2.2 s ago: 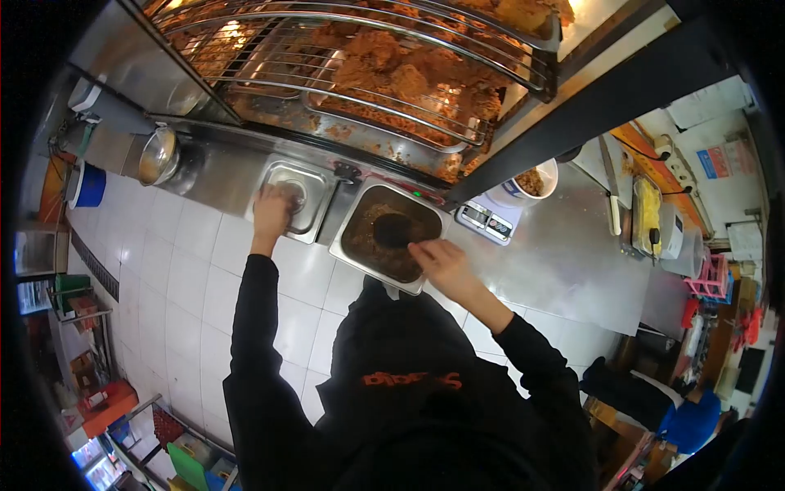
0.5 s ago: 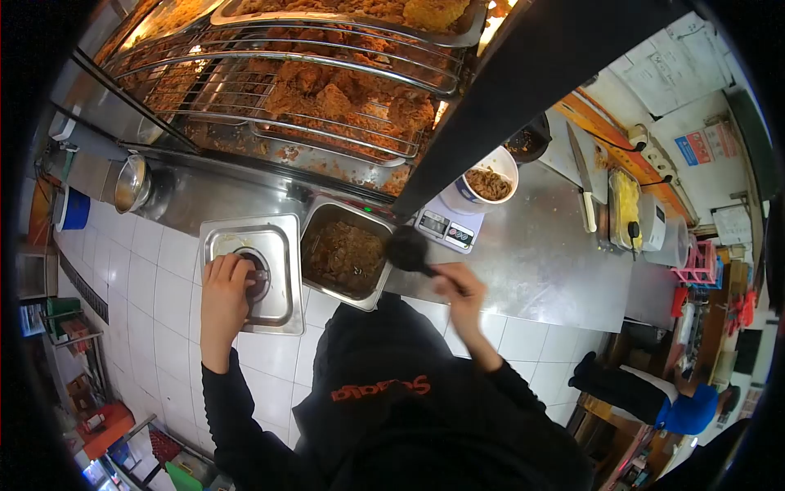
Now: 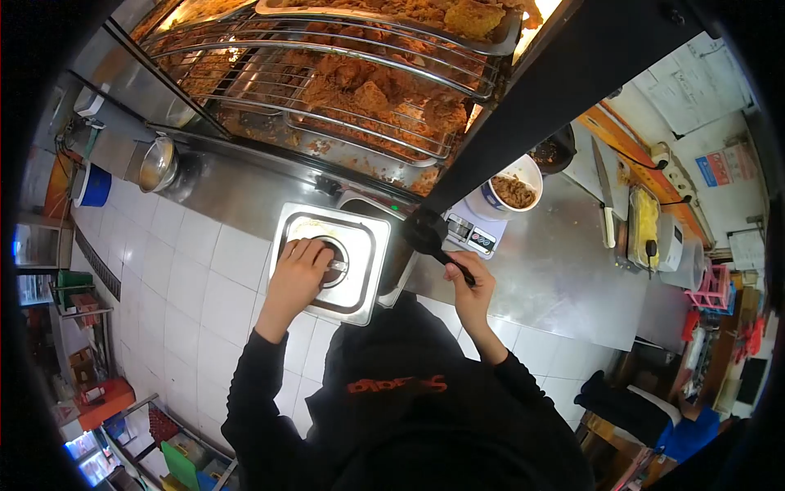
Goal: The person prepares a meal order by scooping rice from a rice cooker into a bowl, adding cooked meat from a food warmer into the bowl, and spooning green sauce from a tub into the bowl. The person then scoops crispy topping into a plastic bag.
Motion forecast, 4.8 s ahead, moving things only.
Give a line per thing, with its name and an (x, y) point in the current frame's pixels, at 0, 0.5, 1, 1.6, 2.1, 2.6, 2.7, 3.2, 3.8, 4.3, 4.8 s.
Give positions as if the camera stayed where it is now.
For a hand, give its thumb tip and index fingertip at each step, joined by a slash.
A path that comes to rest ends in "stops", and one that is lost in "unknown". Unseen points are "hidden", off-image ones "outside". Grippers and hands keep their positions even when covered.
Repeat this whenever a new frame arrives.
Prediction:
steel food pan: (390, 252) (390, 252) (367, 256) (269, 225) (223, 103) (241, 49) (241, 46) (228, 51) hidden hidden hidden
steel pan lid: (329, 263) (364, 250) (368, 250) (272, 211) (220, 72) (238, 29) (237, 26) hidden hidden hidden hidden
black serving ladle: (434, 243) (405, 235) (387, 245) (295, 194) (237, 65) hidden hidden hidden hidden hidden hidden
sliding glass warmer door: (153, 86) (153, 86) (153, 86) (153, 86) (153, 86) (153, 86) (153, 86) (135, 80) (177, 54) (307, 55) (307, 55)
left hand: (324, 267)/(328, 255) (364, 251)/(368, 240) (322, 236)/(318, 242) (211, 216)/(217, 223) (153, 93)/(180, 88) (246, 260)/(259, 260) (258, 281)/(269, 279) (281, 306)/(290, 302) (290, 309)/(297, 309) (341, 245)/(344, 247) (488, 231)/(489, 227)
right hand: (450, 262)/(448, 251) (429, 259)/(422, 249) (428, 275)/(426, 271) (340, 232)/(342, 227) (270, 56)/(274, 54) outside outside (164, 71)/(164, 67) (232, 71)/(240, 63) (456, 278)/(458, 262) (483, 258)/(482, 237)

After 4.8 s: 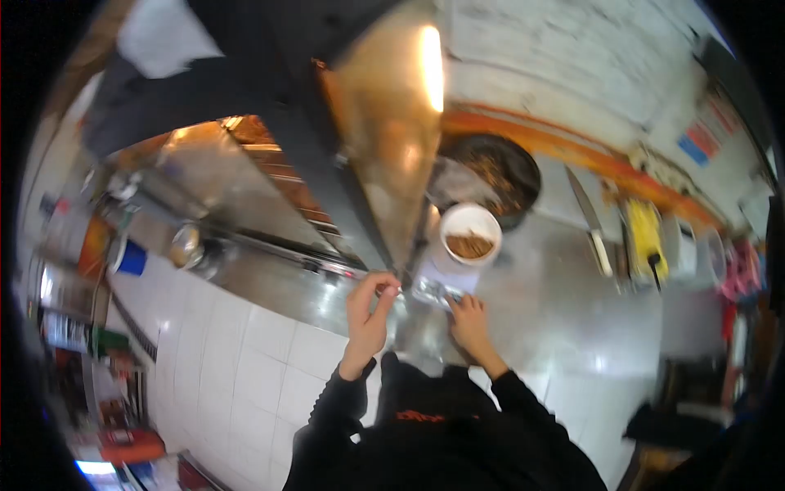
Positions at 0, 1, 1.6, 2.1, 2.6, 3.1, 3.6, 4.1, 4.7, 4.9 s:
white paper bowl with meat: (470, 236) (480, 237) (608, 283) (652, 307) (652, 307) (652, 307) (643, 318) (667, 343) (703, 395) (710, 392)
paper order receipt: hidden (488, 253) (638, 262) (681, 267) (681, 262) (681, 260) (685, 275) (704, 316) (720, 378) (706, 367)
left hand: (391, 284)/(395, 280) (486, 288)/(474, 237) (627, 296)/(632, 247) (673, 292)/(677, 254) (673, 287)/(677, 251) (674, 285)/(675, 246) (676, 301)/(679, 258) (694, 338)/(703, 298) (711, 391)/(724, 364) (697, 377)/(708, 356)
right hand: (455, 312)/(449, 293) (492, 225)/(495, 223) (609, 287)/(608, 285) (655, 291)/(658, 287) (662, 275)/(662, 265) (664, 271)/(662, 261) (633, 306)/(630, 308) (654, 356)/(651, 355) (691, 410)/(689, 410) (700, 406)/(698, 404)

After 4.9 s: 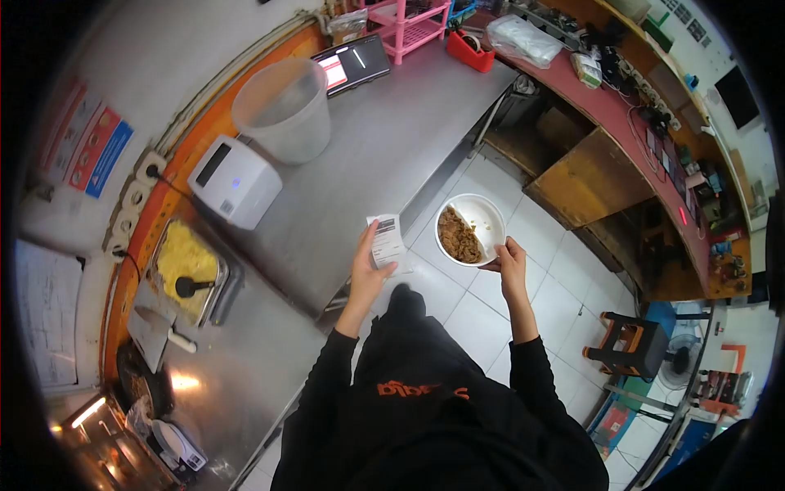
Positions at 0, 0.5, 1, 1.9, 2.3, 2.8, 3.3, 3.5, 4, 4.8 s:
white paper bowl with meat: (471, 231) (470, 100) (438, 89) (442, 75) stops
paper order receipt: (386, 241) (441, 125) (450, 111) (464, 90) stops
translucent tub of green sauce: hidden hidden outside outside outside (640, 10) (586, 47) (592, 51) (587, 57) (582, 58)
round green lid: hidden hidden outside outside outside outside (589, 37) (594, 41) (600, 16) (534, 23)
dark long-handled sauce spoon: hidden hidden hidden hidden hidden hidden hidden hidden (606, 34) (582, 54)
left hand: (397, 265)/(379, 217) (444, 141)/(429, 117) (452, 106)/(429, 90) (506, 109)/(496, 107) (523, 95)/(513, 94) (545, 31)/(536, 25) (577, 52)/(581, 48) (584, 59)/(588, 58) (585, 17)/(583, 15) (536, 18)/(528, 17)
right hand: (497, 241)/(490, 241) (490, 115)/(487, 117) (454, 98)/(456, 96) outside outside (642, 2)/outside (604, 63)/(607, 61) (611, 69)/(612, 68) (611, 67)/(607, 68) (574, 68)/(571, 66)

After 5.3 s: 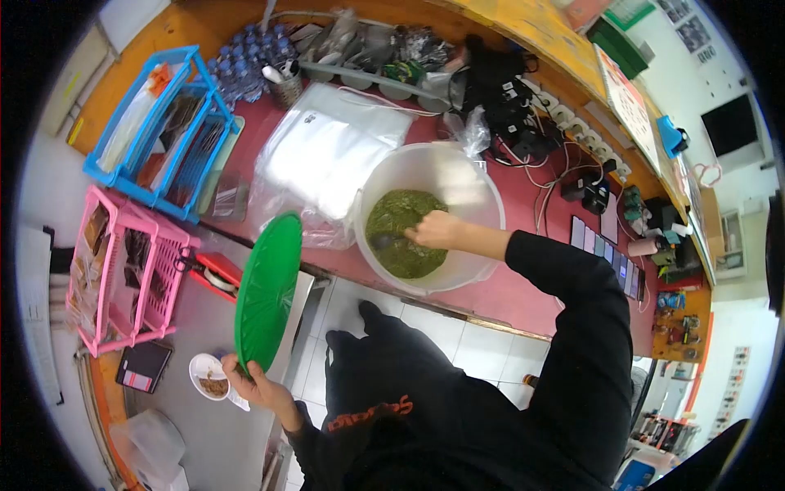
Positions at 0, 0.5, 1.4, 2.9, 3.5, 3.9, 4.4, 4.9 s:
round green lid: (269, 295) (316, 304) (327, 293) (318, 305) (284, 409) (271, 455) (259, 459) (270, 435)
dark long-handled sauce spoon: (397, 238) (413, 253) (399, 247) (462, 206) (215, 390) (195, 406) (193, 404) (196, 399)
left hand: (247, 356)/(242, 353) (292, 354)/(284, 352) (308, 342)/(299, 340) (314, 353)/(305, 353) (291, 434)/(279, 430) (281, 466)/(269, 460) (274, 470)/(262, 465) (261, 455)/(252, 451)
right hand: (425, 234)/(417, 229) (434, 251)/(431, 250) (414, 250)/(415, 247) (496, 208)/(491, 205) (315, 308)/(308, 303) (232, 369)/(230, 367) (230, 374)/(225, 370) (280, 354)/(277, 344)

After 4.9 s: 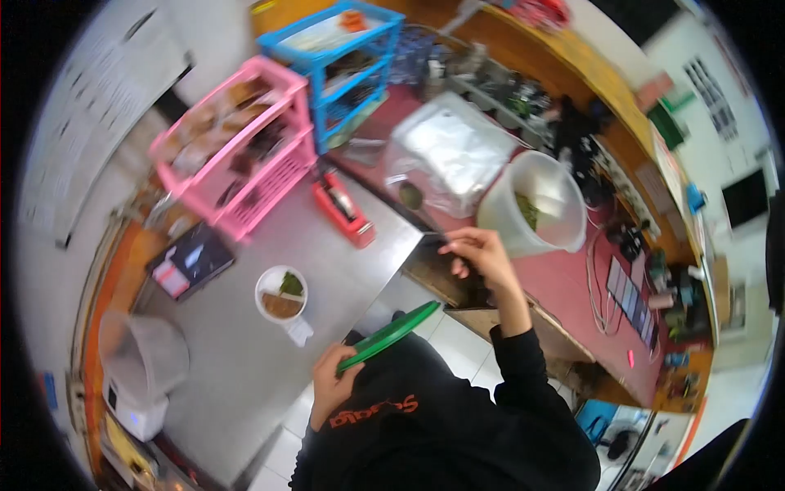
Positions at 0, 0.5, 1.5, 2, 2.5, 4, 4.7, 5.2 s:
translucent tub of green sauce: (534, 205) (534, 205) (634, 151) (617, 49) stops
round green lid: (390, 335) (536, 193) (597, 138) hidden hidden (626, 28) stops
foil pouch of crispy topping: (167, 219) (167, 219) (167, 219) (167, 219) hidden (148, 244) (309, 206) (309, 209)
left hand: (363, 361)/(354, 355) (527, 246)/(536, 241) (539, 169)/(525, 174) (498, 226)/(500, 221) (465, 239)/(466, 232) (146, 241)/(155, 258) (309, 207)/(315, 213) (311, 209)/(314, 211)
right hand: (454, 241)/(448, 236) (593, 193)/(590, 190) (673, 164)/(668, 158) (633, 70)/(631, 69) (612, 64)/(611, 65) (278, 257)/(262, 232) (315, 213)/(318, 210) (313, 209)/(318, 213)

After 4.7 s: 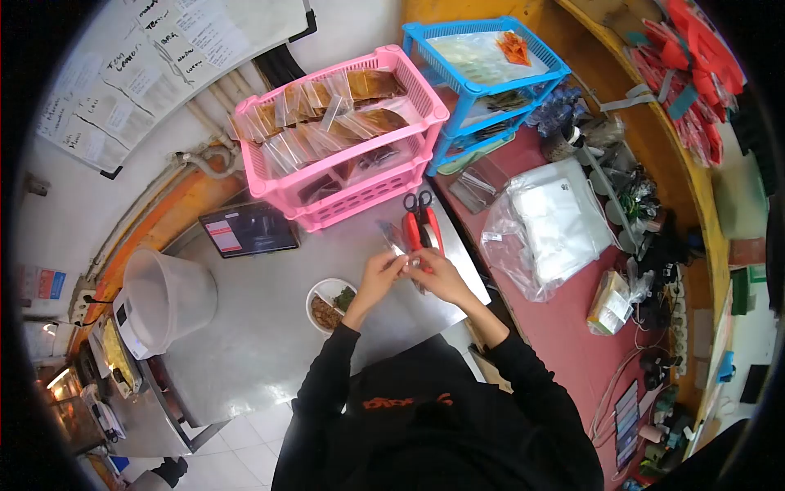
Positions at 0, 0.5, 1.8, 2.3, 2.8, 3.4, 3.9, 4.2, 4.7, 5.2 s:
foil pouch of crispy topping: (402, 254) (393, 260) (432, 234) (421, 235) (367, 272) (375, 268) stops
white plastic spoon: hidden hidden (567, 139) (610, 144) (401, 253) (448, 227) (462, 215) (420, 223) (412, 248) (417, 242)
left hand: (402, 253)/(405, 261) (402, 253)/(405, 256) (389, 251)/(383, 258) (392, 259)/(392, 238) (392, 286)/(353, 259) (414, 279)/(365, 251) (415, 278)/(366, 252) (414, 278)/(365, 253) (413, 273)/(366, 255) (408, 269)/(367, 256)
right hand: (406, 267)/(409, 260) (406, 263)/(408, 264) (573, 142)/(579, 130) (626, 140)/(625, 135) (400, 252)/(393, 241) (418, 239)/(413, 230) (424, 233)/(419, 218) (398, 235)/(393, 227) (398, 262)/(383, 252) (406, 254)/(396, 246)

